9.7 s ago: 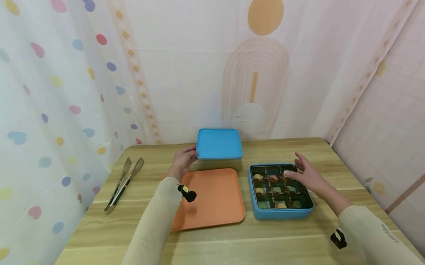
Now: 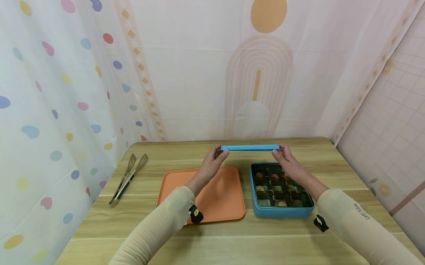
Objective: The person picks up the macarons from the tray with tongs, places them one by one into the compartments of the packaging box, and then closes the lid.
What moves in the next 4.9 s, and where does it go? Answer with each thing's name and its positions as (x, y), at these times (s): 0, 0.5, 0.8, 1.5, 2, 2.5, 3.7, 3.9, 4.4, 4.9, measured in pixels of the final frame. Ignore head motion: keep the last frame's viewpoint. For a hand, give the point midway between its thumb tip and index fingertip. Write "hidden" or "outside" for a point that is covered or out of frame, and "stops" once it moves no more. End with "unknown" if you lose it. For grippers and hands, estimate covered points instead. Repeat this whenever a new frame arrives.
blue square box lid: (250, 147) (251, 150) (252, 150) (260, 156) (269, 164) (274, 169) (281, 182) stops
left hand: (215, 148) (217, 149) (218, 150) (226, 157) (233, 167) (239, 173) (247, 189) stops
right hand: (265, 148) (265, 148) (266, 149) (275, 160) (283, 170) (288, 176) (296, 190) stops

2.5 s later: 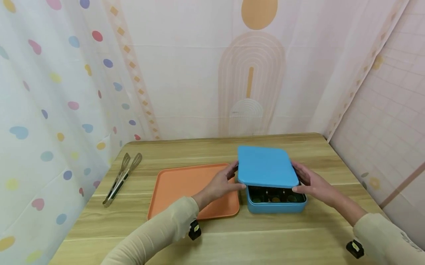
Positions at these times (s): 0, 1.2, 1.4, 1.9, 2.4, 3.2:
blue square box lid: (267, 166) (274, 179) stops
left hand: (232, 171) (241, 186) (241, 187) (240, 188) (241, 189) (239, 183)
right hand: (281, 173) (289, 186) (289, 187) (288, 187) (287, 188) (287, 184)

